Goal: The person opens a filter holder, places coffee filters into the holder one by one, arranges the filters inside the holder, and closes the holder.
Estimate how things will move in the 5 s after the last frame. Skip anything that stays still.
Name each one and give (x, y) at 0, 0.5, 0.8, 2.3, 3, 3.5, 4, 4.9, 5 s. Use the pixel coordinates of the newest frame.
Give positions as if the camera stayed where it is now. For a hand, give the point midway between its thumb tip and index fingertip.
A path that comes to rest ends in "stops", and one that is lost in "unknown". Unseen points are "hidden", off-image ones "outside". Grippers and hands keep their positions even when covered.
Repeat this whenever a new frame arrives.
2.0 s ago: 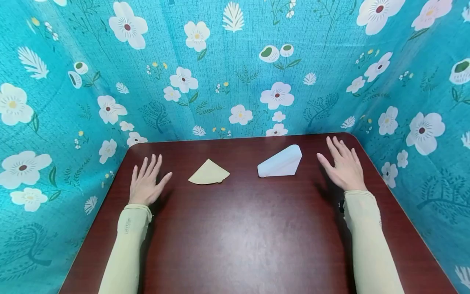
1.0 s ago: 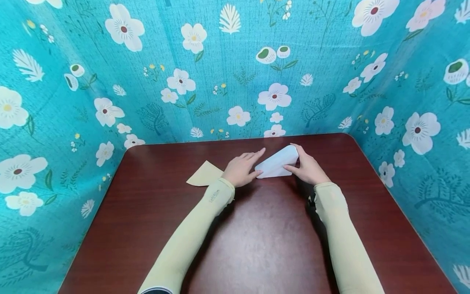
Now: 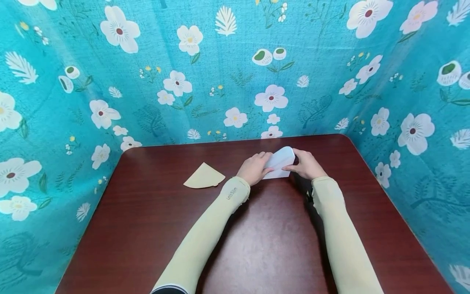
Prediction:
left hand: (277, 162) (272, 161) (269, 161) (258, 152) (248, 153) (245, 156) stops

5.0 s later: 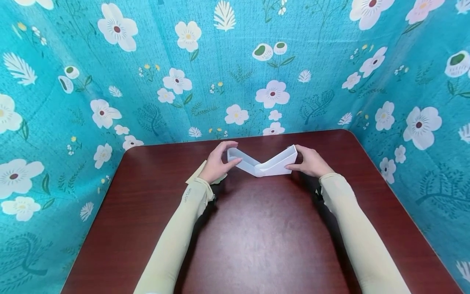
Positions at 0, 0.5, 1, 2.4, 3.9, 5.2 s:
white plastic filter holder with translucent lid: (272, 167) (259, 161) stops
brown paper coffee filter: (196, 173) (196, 173) (196, 173) (192, 169) (165, 151) (167, 150)
left hand: (243, 152) (219, 146) (201, 168) (201, 172) (191, 158) (194, 156)
right hand: (291, 159) (291, 144) (257, 148) (220, 157) (215, 151) (215, 149)

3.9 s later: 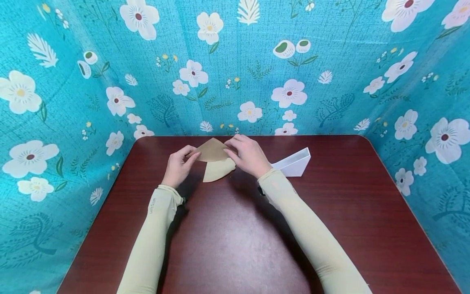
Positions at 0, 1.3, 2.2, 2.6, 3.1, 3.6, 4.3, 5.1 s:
brown paper coffee filter: (212, 151) (221, 151) (241, 138) (253, 136) (269, 136) stops
left hand: (203, 153) (206, 152) (216, 134) (228, 131) (241, 129) (243, 130) (249, 140) (251, 140)
right hand: (228, 148) (229, 146) (246, 134) (259, 131) (273, 134) (271, 131) (275, 129) (270, 129)

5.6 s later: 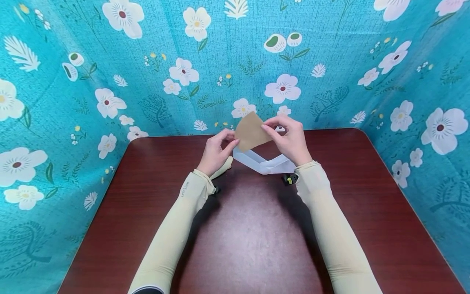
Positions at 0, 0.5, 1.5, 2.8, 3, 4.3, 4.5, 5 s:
brown paper coffee filter: (251, 133) (254, 133) (257, 133) (261, 134) (264, 133) (279, 143) (280, 145) (284, 150)
left hand: (243, 139) (243, 138) (243, 137) (246, 139) (250, 139) (270, 144) (273, 144) (277, 149)
right hand: (266, 125) (267, 122) (273, 122) (279, 120) (283, 122) (295, 133) (295, 135) (297, 141)

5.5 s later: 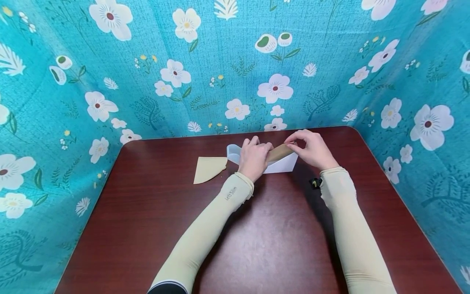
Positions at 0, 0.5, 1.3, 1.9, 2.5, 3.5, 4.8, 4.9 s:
brown paper coffee filter: (279, 154) (279, 153) (280, 153) (279, 154) (278, 155) (265, 156) stops
left hand: (274, 151) (275, 153) (277, 155) (276, 154) (274, 146) (228, 144) (203, 168) (203, 169)
right hand: (291, 145) (291, 147) (290, 147) (289, 148) (289, 147) (269, 146) (212, 152) (211, 153)

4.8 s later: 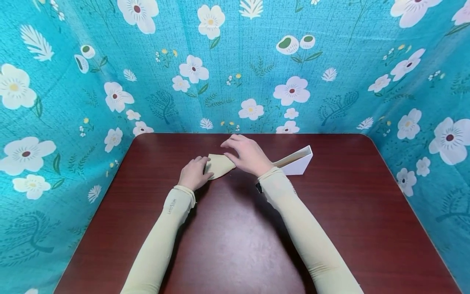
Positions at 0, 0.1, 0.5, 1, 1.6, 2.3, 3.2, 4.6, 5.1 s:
brown paper coffee filter: (219, 165) (219, 165) (217, 164) (219, 166) (221, 162) (218, 156) (217, 142) (226, 136) (229, 135)
remaining brown paper coffee filters: hidden hidden hidden hidden hidden (215, 172) (219, 162) stops
left hand: (215, 166) (214, 167) (214, 169) (213, 169) (211, 169) (207, 163) (204, 144) (211, 139) (219, 142)
right hand: (226, 150) (226, 151) (222, 155) (223, 156) (234, 150) (234, 150) (236, 138) (245, 133) (247, 133)

